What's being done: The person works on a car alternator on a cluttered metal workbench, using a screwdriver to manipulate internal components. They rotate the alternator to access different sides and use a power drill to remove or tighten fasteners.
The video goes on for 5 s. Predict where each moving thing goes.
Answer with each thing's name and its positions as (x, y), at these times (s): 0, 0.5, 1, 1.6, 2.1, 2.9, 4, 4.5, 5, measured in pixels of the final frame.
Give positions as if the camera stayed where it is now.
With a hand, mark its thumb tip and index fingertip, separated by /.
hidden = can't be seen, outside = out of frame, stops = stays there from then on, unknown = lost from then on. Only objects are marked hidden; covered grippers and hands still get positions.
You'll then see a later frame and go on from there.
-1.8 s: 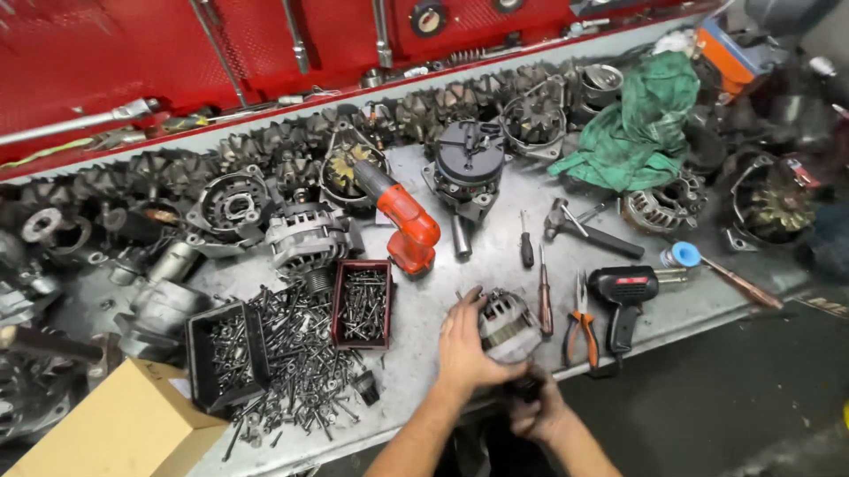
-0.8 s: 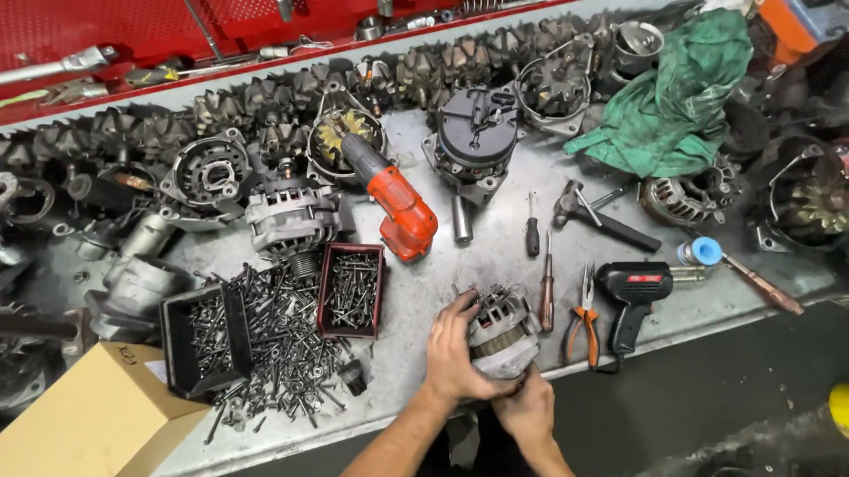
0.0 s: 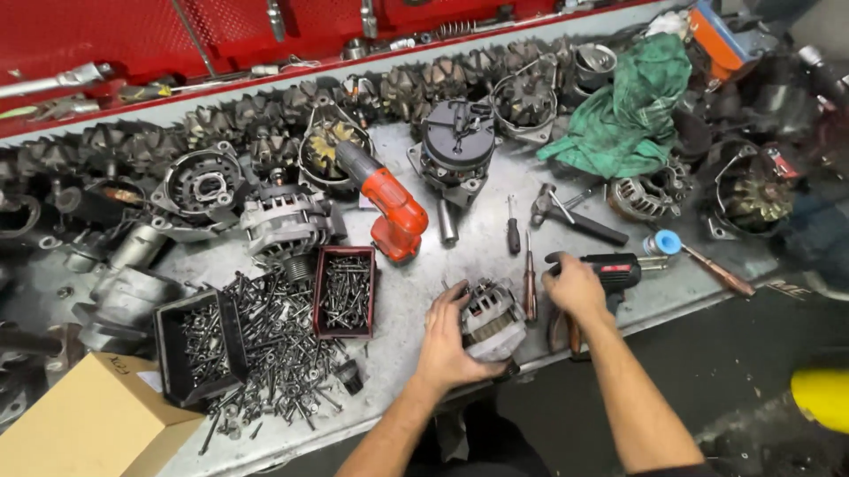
black-handled screwdriver: (513, 231) (504, 218) (528, 244) (472, 285) (496, 300) (456, 303) (464, 320) (451, 324) (455, 324)
left hand: (505, 364)/(469, 296) (511, 340)/(428, 298) (515, 338)/(451, 288) (523, 344)/(457, 286) (522, 339)/(458, 286) (520, 342)/(456, 286) (475, 332)/(456, 296) (495, 360)/(454, 294) (473, 335)/(455, 298)
right hand: (546, 273)/(555, 263) (504, 235)/(520, 221) (543, 268)/(530, 241) (505, 312)/(501, 302) (511, 314)/(504, 298) (494, 329)/(482, 301) (454, 336)/(455, 323) (414, 358)/(414, 338) (423, 361)/(422, 348)

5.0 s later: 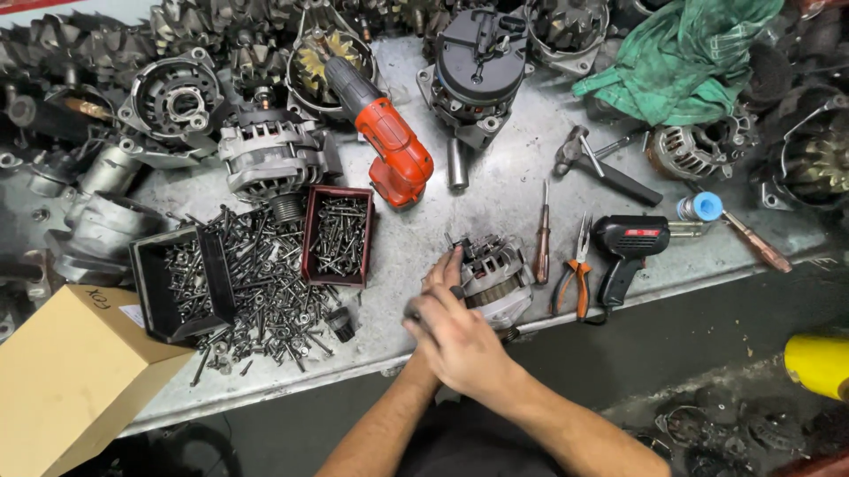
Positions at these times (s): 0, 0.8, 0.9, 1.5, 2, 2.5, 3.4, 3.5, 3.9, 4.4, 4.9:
black-handled screwdriver: (451, 294) (533, 248) (530, 250) (545, 267) (538, 260) (546, 261) (551, 263) (548, 265) (516, 309) (595, 267) (562, 287)
left hand: (473, 293)/(457, 252) (513, 307)/(459, 240) stops
right hand: (412, 325)/(412, 311) (565, 230)/(557, 241) (558, 236)/(549, 245) (552, 260)/(542, 261) (585, 236)/(578, 265) (586, 241)/(582, 269) (591, 252)/(591, 280) (588, 243)/(587, 273) (502, 293)/(506, 306) (605, 233)/(596, 255) (567, 251)/(567, 276)

